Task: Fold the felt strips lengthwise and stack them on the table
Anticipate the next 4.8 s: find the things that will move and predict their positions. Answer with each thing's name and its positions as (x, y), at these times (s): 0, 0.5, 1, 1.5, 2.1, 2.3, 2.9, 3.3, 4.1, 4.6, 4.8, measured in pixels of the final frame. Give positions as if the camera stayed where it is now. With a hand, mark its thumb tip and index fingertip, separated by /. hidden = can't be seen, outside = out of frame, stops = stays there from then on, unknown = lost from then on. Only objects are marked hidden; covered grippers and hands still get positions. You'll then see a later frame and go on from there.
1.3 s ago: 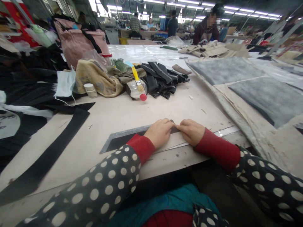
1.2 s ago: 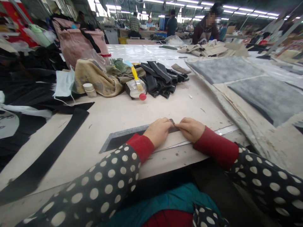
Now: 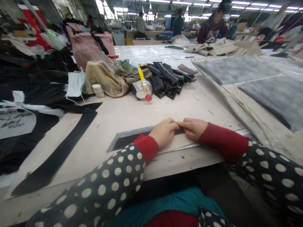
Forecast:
black felt strip with grey edge: (142, 132) (142, 133) (145, 132) (145, 132) (146, 131) (145, 130) (167, 128) (167, 130) (161, 132) (156, 133) (154, 134)
left hand: (174, 130)/(180, 131) (169, 134)/(174, 133) (170, 126)/(171, 119) (167, 125)/(170, 124) (167, 125)/(171, 126) (166, 126)/(171, 126) (165, 123)/(169, 123) (167, 126)/(168, 127) (155, 128)/(160, 129) (143, 130)/(148, 127) (141, 131)/(149, 130)
right hand: (184, 130)/(175, 127) (184, 130)/(174, 123) (178, 124)/(174, 122) (180, 125)/(173, 123) (180, 124)/(174, 126) (177, 127)/(176, 127) (183, 122)/(173, 119) (175, 127)/(174, 127) (167, 130)/(164, 129) (161, 129)/(156, 127) (160, 131)/(152, 130)

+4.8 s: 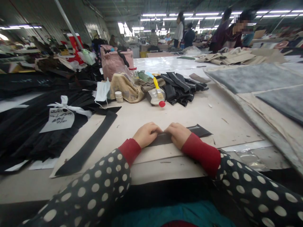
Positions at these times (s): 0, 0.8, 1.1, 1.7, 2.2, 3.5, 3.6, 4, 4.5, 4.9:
black felt strip with grey edge: (168, 137) (163, 138) (165, 139) (181, 150) (182, 151) (183, 154) stops
left hand: (156, 133)/(162, 133) (145, 136)/(153, 135) (150, 139)/(153, 138) (153, 137)/(157, 124) (156, 128)/(160, 118) (156, 125)/(160, 125) (159, 124)/(162, 119) (161, 126)/(165, 123) (162, 127)/(166, 126) (162, 127)/(166, 126)
right hand: (173, 135)/(165, 134) (164, 138)/(155, 136) (159, 138)/(157, 138) (183, 148)/(179, 145) (164, 129)/(162, 126) (166, 126)/(159, 127) (165, 126)/(159, 127) (170, 123)/(167, 122) (172, 124)/(166, 125) (176, 123)/(169, 123)

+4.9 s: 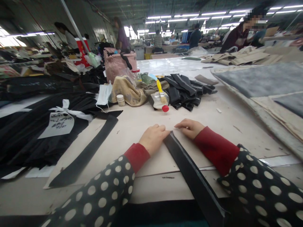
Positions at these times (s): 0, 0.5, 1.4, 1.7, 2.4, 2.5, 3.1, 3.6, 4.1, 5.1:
black felt strip with grey edge: (188, 169) (188, 169) (188, 169) (188, 164) (193, 170) (183, 156) (159, 122) (155, 124) (148, 127) (148, 129)
left hand: (164, 135)/(170, 134) (165, 136)/(172, 134) (166, 133)/(168, 132) (166, 134)/(166, 132) (172, 129)/(170, 131) (163, 123)/(162, 124) (134, 109)/(134, 109) (130, 111)/(130, 111) (173, 126)/(172, 128) (173, 129)/(172, 131)
right hand: (181, 131)/(173, 130) (180, 137)/(171, 134) (174, 138)/(172, 139) (175, 132)/(172, 133) (173, 128)/(173, 133) (176, 125)/(174, 132) (182, 123)/(183, 132) (179, 135)/(179, 136) (178, 131)/(172, 131) (176, 131)/(174, 134)

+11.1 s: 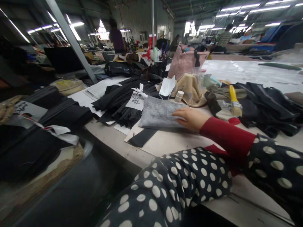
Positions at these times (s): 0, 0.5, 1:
long black felt strip: (143, 136) (129, 140) (226, 111)
stack of grey-edged felt strips: (161, 115) (168, 117) (168, 117)
right hand: (177, 121)/(172, 116) (140, 136)/(137, 136) (240, 77)/(234, 77)

